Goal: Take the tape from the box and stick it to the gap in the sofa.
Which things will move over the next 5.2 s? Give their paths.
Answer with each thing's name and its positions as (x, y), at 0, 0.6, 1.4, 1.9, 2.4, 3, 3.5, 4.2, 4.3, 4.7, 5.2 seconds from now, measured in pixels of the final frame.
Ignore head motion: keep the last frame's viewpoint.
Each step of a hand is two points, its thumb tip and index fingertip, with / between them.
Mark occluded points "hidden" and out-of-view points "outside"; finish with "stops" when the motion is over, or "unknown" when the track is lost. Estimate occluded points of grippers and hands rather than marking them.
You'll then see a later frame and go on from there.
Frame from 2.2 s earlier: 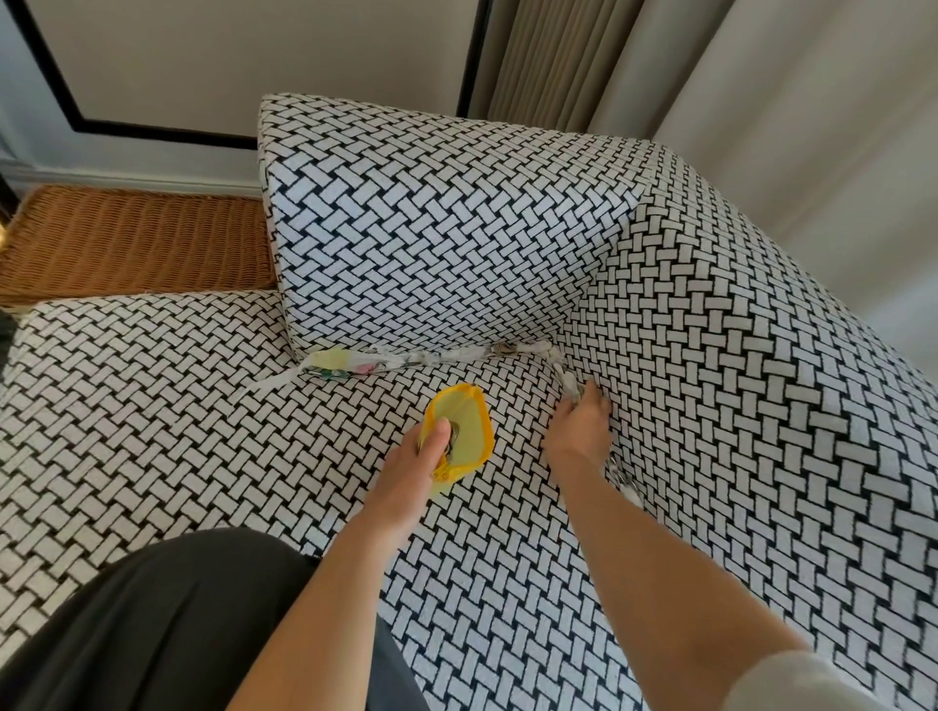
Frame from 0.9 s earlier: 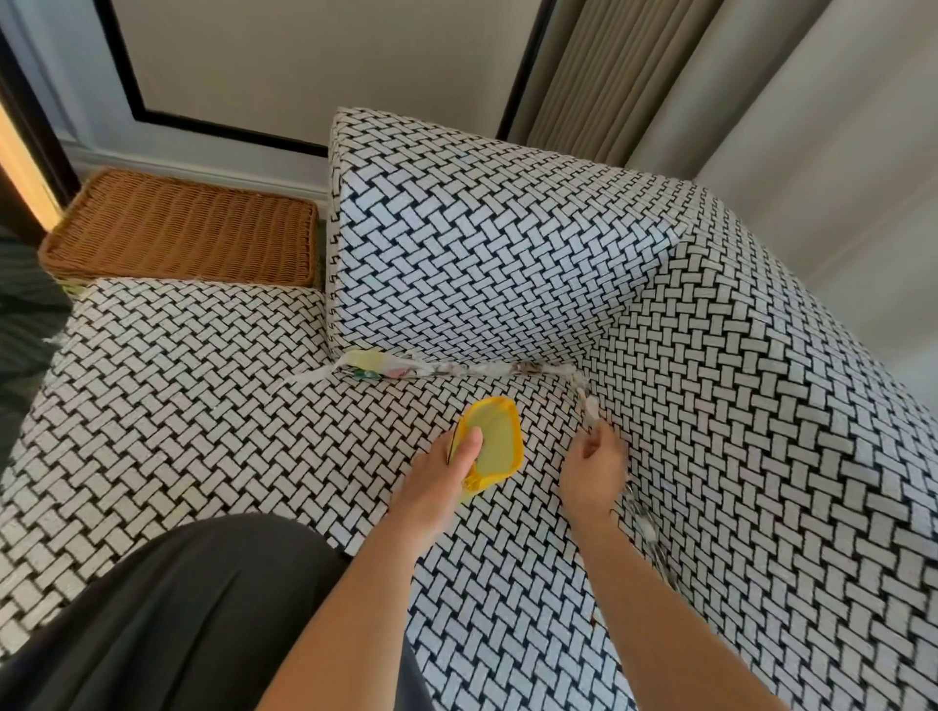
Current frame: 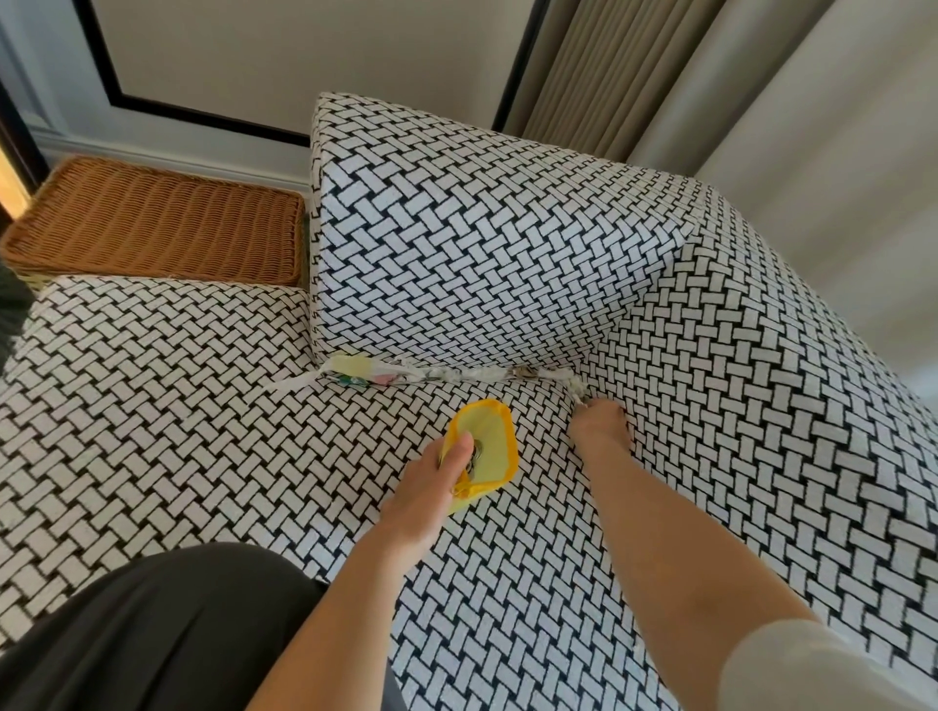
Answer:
small yellow plastic box: (482, 449) (481, 450) (484, 450) (482, 450) (487, 452) (484, 451) (482, 448) (480, 448) (480, 447) (484, 451) (499, 480)
left hand: (465, 431)/(476, 437) (462, 431)/(475, 437) (468, 432)/(480, 441) (468, 433)/(472, 433) (479, 436)/(483, 443) (468, 433)/(472, 435) (468, 426)/(478, 436) (471, 429)/(477, 434) (468, 429)/(475, 433) (476, 428)/(481, 442) (491, 458)/(490, 477)
right hand: (581, 407)/(578, 412) (588, 409)/(585, 411) (581, 420)/(580, 425) (590, 421)/(582, 423) (544, 404)/(541, 402) (555, 413)/(568, 399) (570, 405)/(581, 410) (575, 395)/(579, 394) (579, 397)/(578, 392) (561, 445)/(557, 438) (595, 489)/(577, 473)

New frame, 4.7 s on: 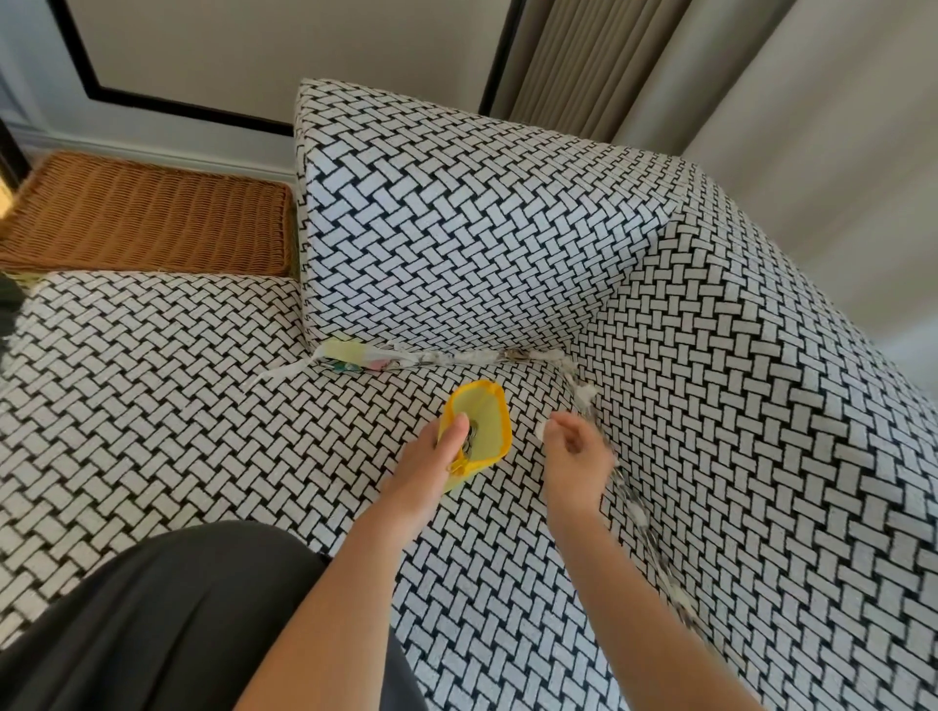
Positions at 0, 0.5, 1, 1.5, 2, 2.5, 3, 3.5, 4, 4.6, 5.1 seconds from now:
small yellow plastic box: (478, 428) (493, 455) (507, 480) (500, 473) (502, 473) (501, 476) (499, 473) (499, 471) (497, 470) (501, 481) (507, 489)
left hand: (469, 406)/(475, 421) (483, 433)/(484, 453) (504, 470)/(497, 472) (501, 454)/(486, 454) (507, 460)/(492, 459) (494, 462)/(485, 458) (484, 454)/(486, 458) (485, 455)/(484, 455) (493, 449)/(486, 454) (506, 461)/(483, 454) (504, 471)/(490, 467)
right hand: (553, 422)/(549, 415) (586, 462)/(569, 447) (584, 455)/(610, 431) (589, 449)/(605, 441) (590, 435)/(596, 432) (588, 458)/(592, 454) (592, 484)/(595, 461) (592, 451)/(625, 444) (598, 441)/(603, 448) (598, 450)/(595, 447) (569, 511)/(565, 493)

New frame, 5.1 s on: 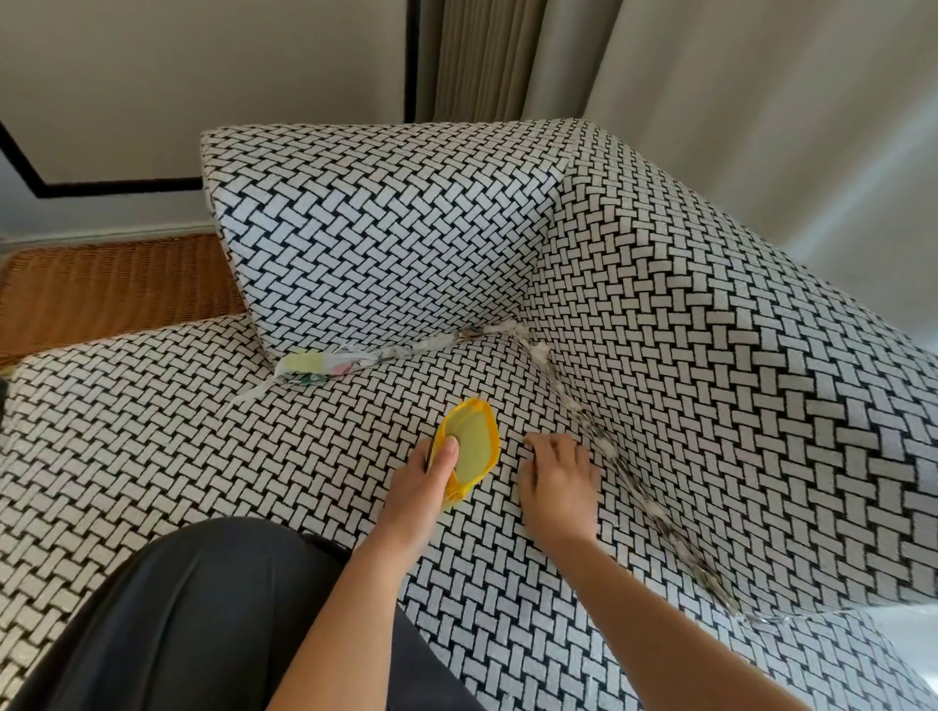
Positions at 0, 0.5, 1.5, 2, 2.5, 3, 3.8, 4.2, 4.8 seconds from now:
small yellow plastic box: (467, 447) (477, 463) (480, 465) (477, 461) (478, 463) (479, 463) (478, 466) (479, 466) (481, 475)
left hand: (455, 429)/(454, 434) (461, 450)/(463, 445) (473, 445)/(455, 448) (464, 450)/(468, 458) (466, 446)/(468, 457) (464, 454)/(465, 457) (467, 456)/(463, 460) (470, 456)/(459, 456) (472, 469)/(467, 465)
right hand: (537, 458)/(532, 444) (579, 437)/(607, 410) (562, 439)/(551, 446) (572, 471)/(577, 449) (581, 439)/(598, 427) (584, 456)/(595, 436) (590, 438)/(587, 439) stops

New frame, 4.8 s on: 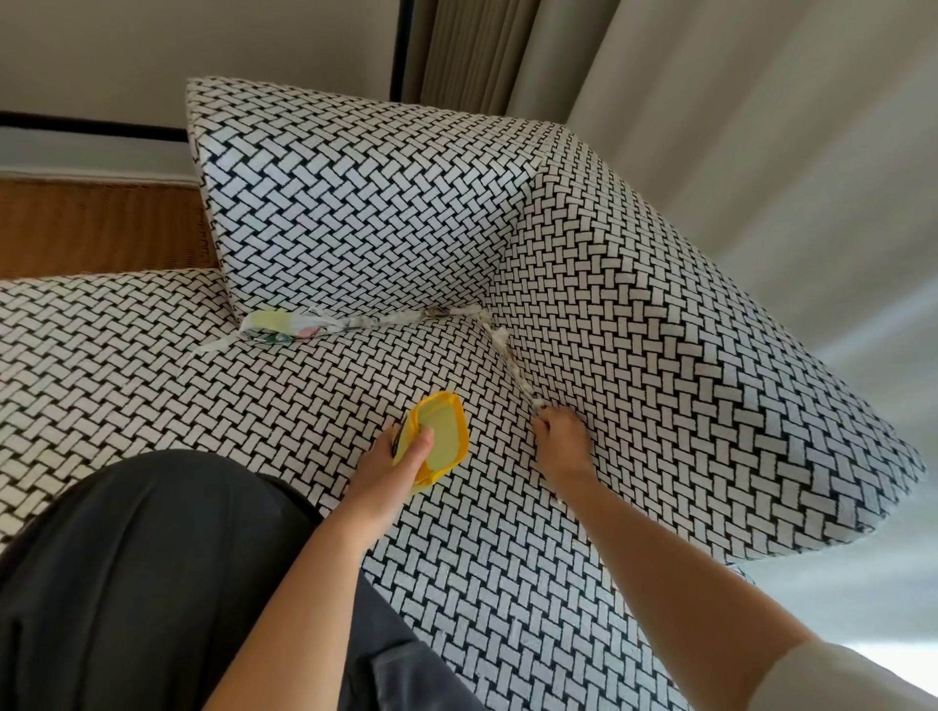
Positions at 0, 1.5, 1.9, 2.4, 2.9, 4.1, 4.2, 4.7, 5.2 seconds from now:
small yellow plastic box: (435, 438) (479, 484) (476, 485) stops
silver coin: hidden hidden hidden hidden hidden (544, 470) (543, 471) (543, 473) (512, 482)
left hand: (428, 430)/(423, 430) (465, 466)/(459, 468) (471, 461)/(459, 469) (467, 469)/(461, 473) (465, 468)/(456, 472) (463, 469)/(456, 477) (462, 471)/(457, 478) (463, 471)/(455, 476) (464, 473)/(452, 470)
right hand: (539, 418)/(539, 413) (584, 516)/(596, 487) (561, 465)/(573, 444) (567, 479)/(567, 434) (567, 475)/(569, 452) (548, 480)/(556, 460) (552, 478)/(549, 466) (550, 479)/(551, 461) (527, 451)/(527, 454)

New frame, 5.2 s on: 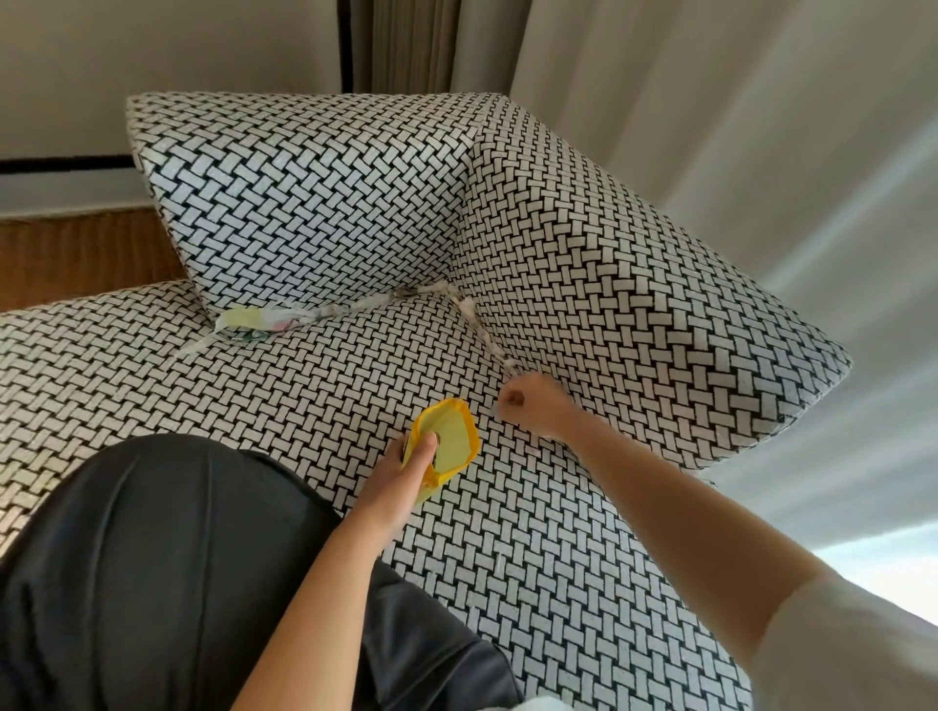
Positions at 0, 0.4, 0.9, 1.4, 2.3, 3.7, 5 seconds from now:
small yellow plastic box: (444, 443) (439, 454) (451, 452) (450, 453) (447, 456) (465, 469) (465, 469)
silver coin: (483, 434) (449, 443) hidden hidden hidden hidden hidden
left hand: (432, 428)/(427, 431) (435, 429)/(440, 433) (436, 434)/(429, 435) (440, 436)/(432, 439) (441, 437)/(435, 444) (455, 451)/(445, 451) (454, 448)/(449, 453)
right hand: (497, 406)/(499, 409) (448, 429)/(437, 432) (566, 454)/(571, 442) (562, 440)/(563, 450) (471, 426)/(465, 426) (616, 488)/(609, 500) (582, 457)/(585, 459)

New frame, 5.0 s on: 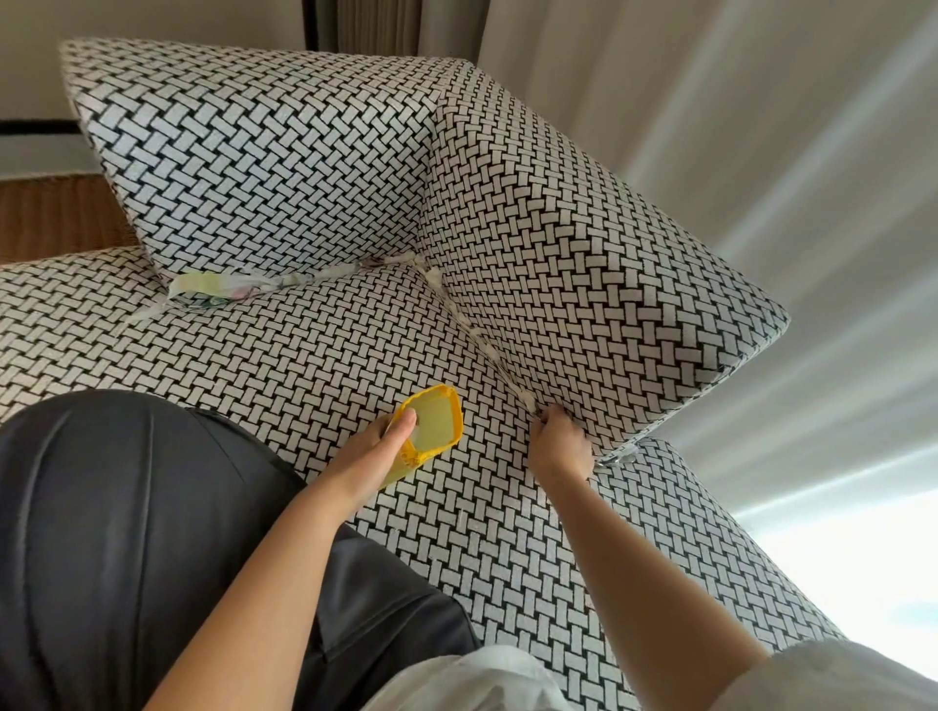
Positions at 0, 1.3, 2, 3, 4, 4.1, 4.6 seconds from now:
small yellow plastic box: (427, 428) (424, 430) (428, 432) (464, 467) (464, 477) stops
left hand: (414, 406)/(411, 415) (413, 405)/(417, 413) (416, 406)/(413, 413) (453, 443)/(454, 441) (452, 450)/(446, 449) stops
right hand: (543, 419)/(546, 422) (462, 408)/(453, 405) (551, 433)/(559, 433) (536, 451)/(521, 454) (595, 464)/(610, 458) (593, 465)/(603, 463) (600, 470)/(593, 486)

